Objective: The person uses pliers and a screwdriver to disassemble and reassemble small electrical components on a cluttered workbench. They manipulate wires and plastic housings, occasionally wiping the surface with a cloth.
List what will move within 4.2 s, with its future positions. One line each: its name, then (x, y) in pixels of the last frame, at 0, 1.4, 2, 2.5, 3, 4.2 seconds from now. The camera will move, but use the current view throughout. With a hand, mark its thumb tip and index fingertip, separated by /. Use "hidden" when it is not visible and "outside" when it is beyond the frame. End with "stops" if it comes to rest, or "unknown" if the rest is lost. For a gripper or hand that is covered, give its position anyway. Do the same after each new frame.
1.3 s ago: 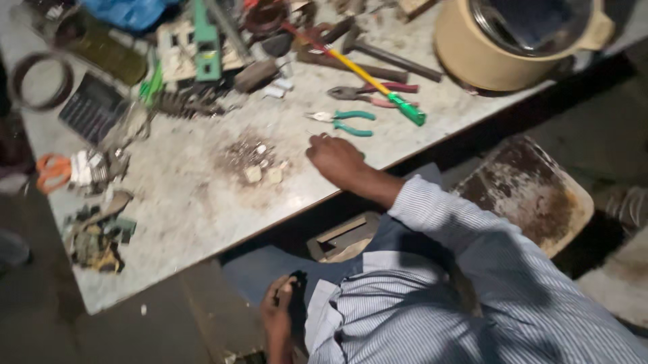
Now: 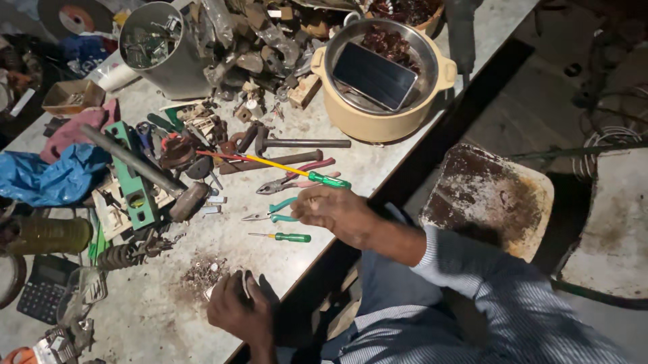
dark cylindrical tool: (461, 35) (461, 35) (461, 35) (461, 35) (462, 9) outside
small black electrical component: (245, 284) (240, 278) (243, 275) (241, 266) (243, 252) (227, 257)
left hand: (248, 276)/(235, 275) (245, 268)/(232, 265) (246, 265)/(238, 262) (246, 258)/(240, 255) (246, 243)/(240, 243) (235, 252)/(227, 248)
right hand: (312, 205)/(302, 200) (250, 147)/(246, 140) (294, 159)/(283, 154) (470, 50)/(469, 42) outside outside

